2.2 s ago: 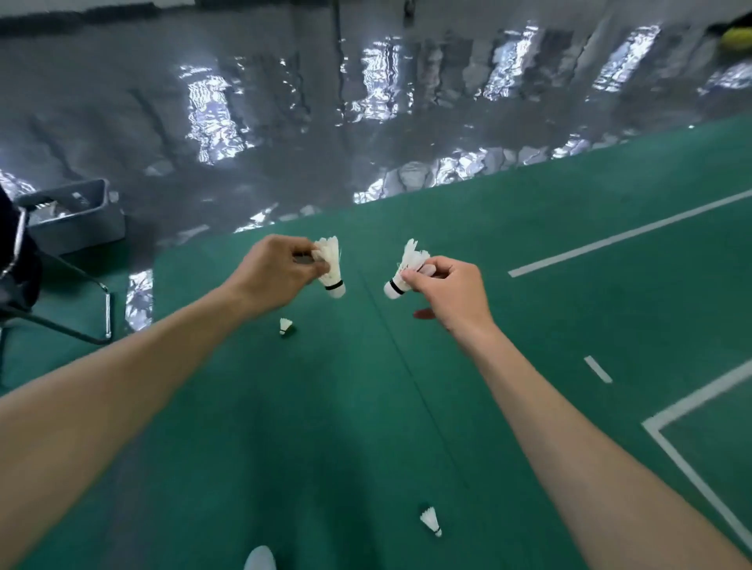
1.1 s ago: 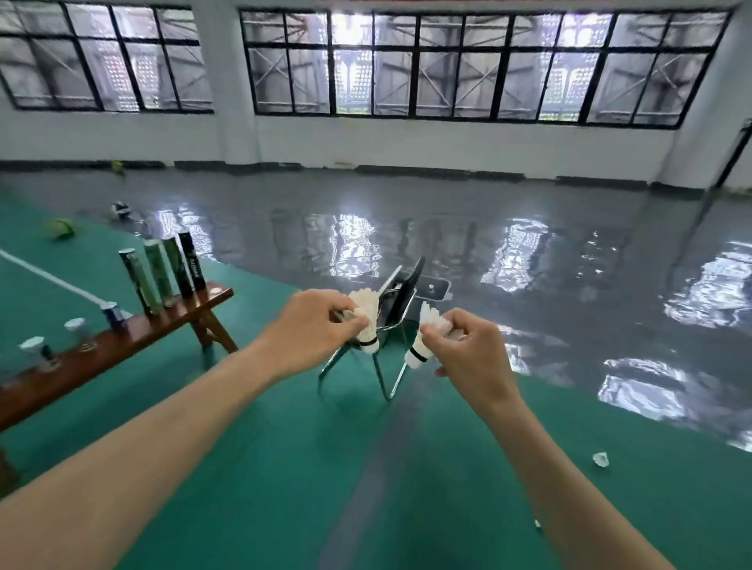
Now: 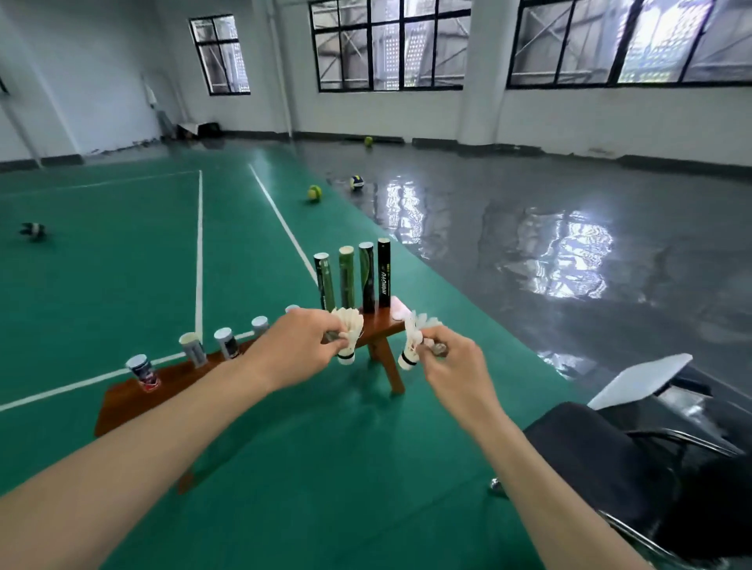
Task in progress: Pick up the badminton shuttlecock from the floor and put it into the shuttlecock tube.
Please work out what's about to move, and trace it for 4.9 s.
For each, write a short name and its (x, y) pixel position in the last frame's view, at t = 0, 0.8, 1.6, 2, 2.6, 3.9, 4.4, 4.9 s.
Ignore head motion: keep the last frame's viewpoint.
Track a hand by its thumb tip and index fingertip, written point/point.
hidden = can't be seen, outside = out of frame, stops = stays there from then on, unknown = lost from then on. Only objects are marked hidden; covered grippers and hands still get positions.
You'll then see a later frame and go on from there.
cream feather shuttlecock: (348, 334) (404, 221) (379, 215) (382, 228) hidden hidden hidden hidden
white feather shuttlecock: (415, 337) (443, 221) (408, 199) (397, 202) (390, 207) hidden hidden hidden
left hand: (345, 341)/(335, 350) (402, 222)/(402, 227) (381, 216)/(382, 223) (384, 229)/(386, 234) (393, 245)/(386, 251) (376, 232)/(374, 231) (360, 221)/(359, 219) (327, 253)/(314, 248)
right hand: (423, 348)/(412, 351) (441, 225)/(439, 222) (408, 202)/(405, 202) (399, 205)/(395, 205) (394, 210)/(390, 211) (386, 251)/(388, 251) (369, 209)/(366, 213) (316, 220)/(306, 221)

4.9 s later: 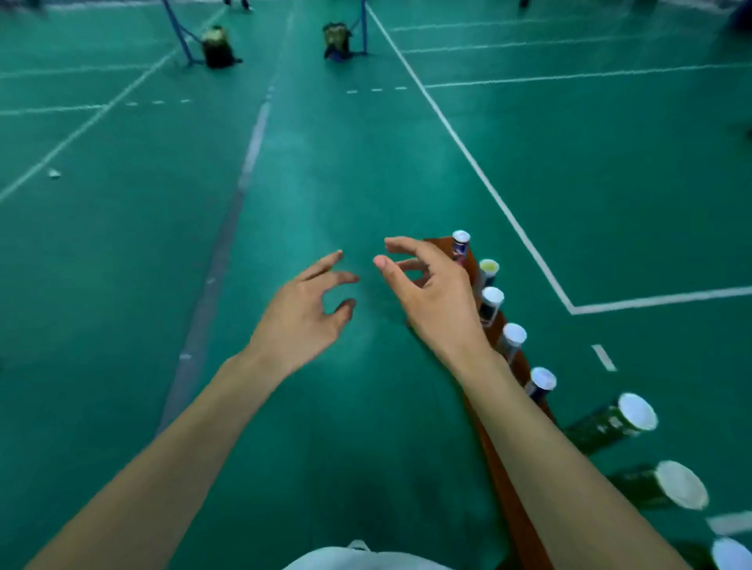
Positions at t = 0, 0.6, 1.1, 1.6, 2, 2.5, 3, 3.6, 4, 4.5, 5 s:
left hand: (350, 308)/(358, 284) outside outside outside outside outside outside outside outside outside outside
right hand: (379, 260)/(385, 246) outside outside outside outside outside outside outside outside outside outside

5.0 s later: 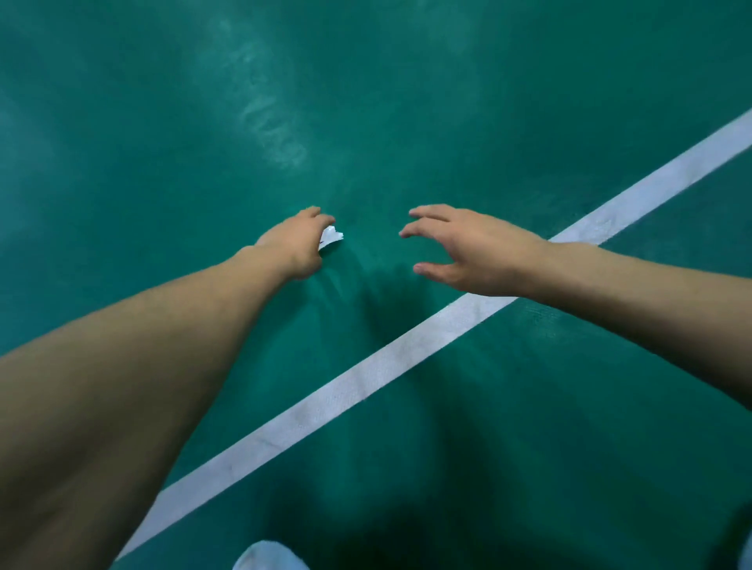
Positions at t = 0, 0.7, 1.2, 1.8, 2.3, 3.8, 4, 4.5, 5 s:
white feather shuttlecock: (329, 237) (719, 158) outside outside outside hidden hidden hidden hidden
left hand: (310, 255)/(330, 226) (696, 174)/(706, 176) outside outside outside unknown
right hand: (414, 267)/(400, 233) (726, 243)/(720, 197) outside outside outside unknown

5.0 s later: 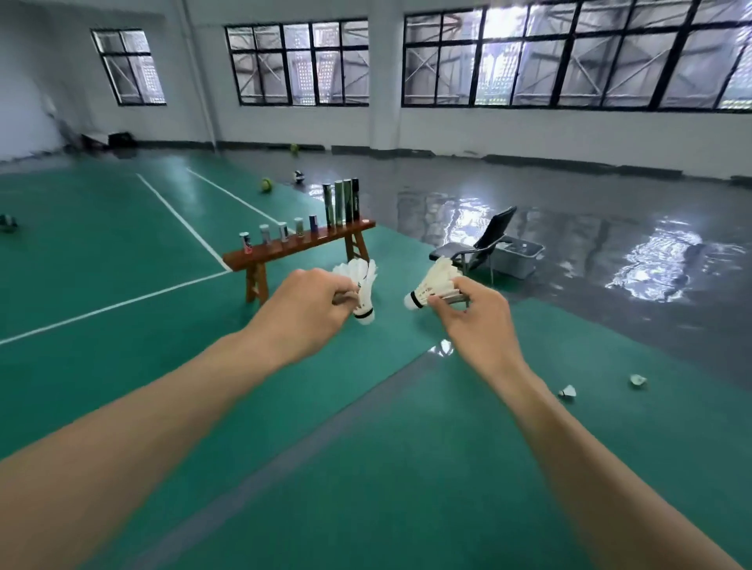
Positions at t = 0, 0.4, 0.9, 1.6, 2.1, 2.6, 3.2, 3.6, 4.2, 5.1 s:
white feather shuttlecock: (360, 289) (352, 206) (355, 171) (348, 141) (340, 132) (332, 137) (351, 146) (353, 158) (354, 172) hidden
cream feather shuttlecock: (434, 286) (397, 203) (401, 170) (369, 145) (374, 139) (357, 144) (369, 149) (368, 153) (367, 159) (358, 165)
left hand: (353, 298)/(359, 301) (349, 210)/(347, 216) (353, 176)/(351, 180) (347, 143)/(348, 145) (340, 135)/(339, 138) (331, 139)/(331, 141) (350, 147)/(351, 150) (352, 160)/(353, 161) (355, 174)/(357, 176) (359, 175)/(357, 176)
right hand: (430, 298)/(429, 296) (398, 212)/(397, 212) (401, 176)/(404, 178) (369, 149)/(369, 151) (375, 141)/(375, 142) (358, 147)/(357, 148) (369, 151)/(369, 153) (369, 157)/(368, 155) (368, 161)/(366, 161) (361, 166)/(359, 167)

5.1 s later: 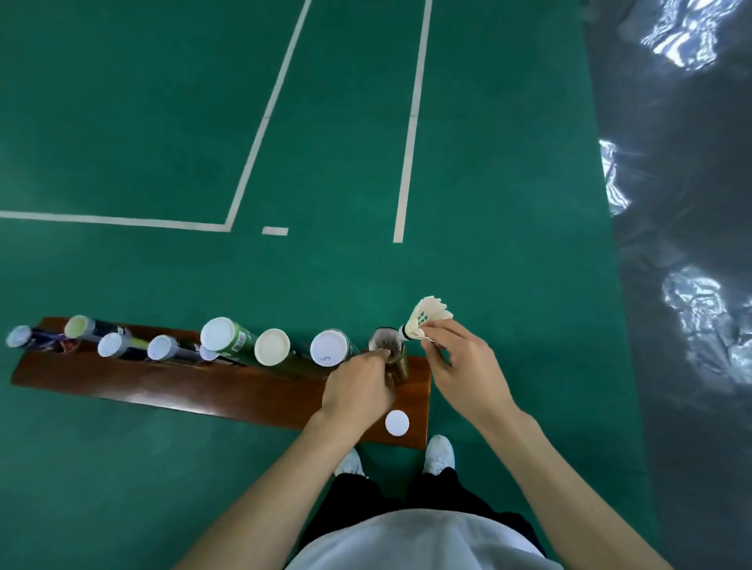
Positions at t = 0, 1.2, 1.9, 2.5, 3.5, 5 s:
left hand: (385, 374)/(390, 357) (330, 381)/(345, 363) (95, 490)/(94, 469) outside unknown
right hand: (428, 344)/(420, 333) (396, 374)/(402, 376) (185, 458)/(184, 404) outside unknown

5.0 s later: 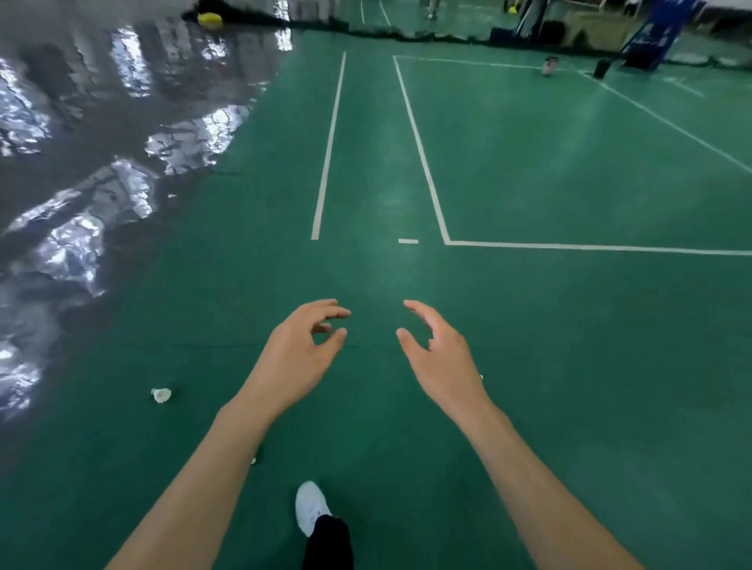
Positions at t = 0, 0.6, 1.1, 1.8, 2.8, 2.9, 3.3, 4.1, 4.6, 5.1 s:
white feather shuttlecock: (482, 377) (482, 377) (482, 377) (482, 377) (433, 374) (410, 374) (340, 383) (298, 419) (318, 387) (399, 270)
white feather shuttlecock: (254, 461) (254, 461) (254, 461) (254, 461) (254, 461) (254, 461) (254, 461) (252, 459) (297, 397) (366, 269)
left hand: (344, 334)/(352, 318) (383, 304)/(386, 301) (407, 392)/(404, 377) (427, 416)/(428, 391) (407, 394)/(412, 381) (396, 386)/(399, 376) (310, 395)/(313, 389) (245, 462)/(242, 461) (293, 398)/(297, 399) (364, 272)/(365, 273)
right hand: (401, 331)/(404, 303) (417, 321)/(417, 309) (417, 381)/(417, 370) (449, 395)/(453, 387) (433, 378)/(438, 376) (411, 379)/(415, 377) (342, 388)/(343, 386) (302, 421)/(305, 419) (316, 388)/(322, 389) (399, 271)/(405, 280)

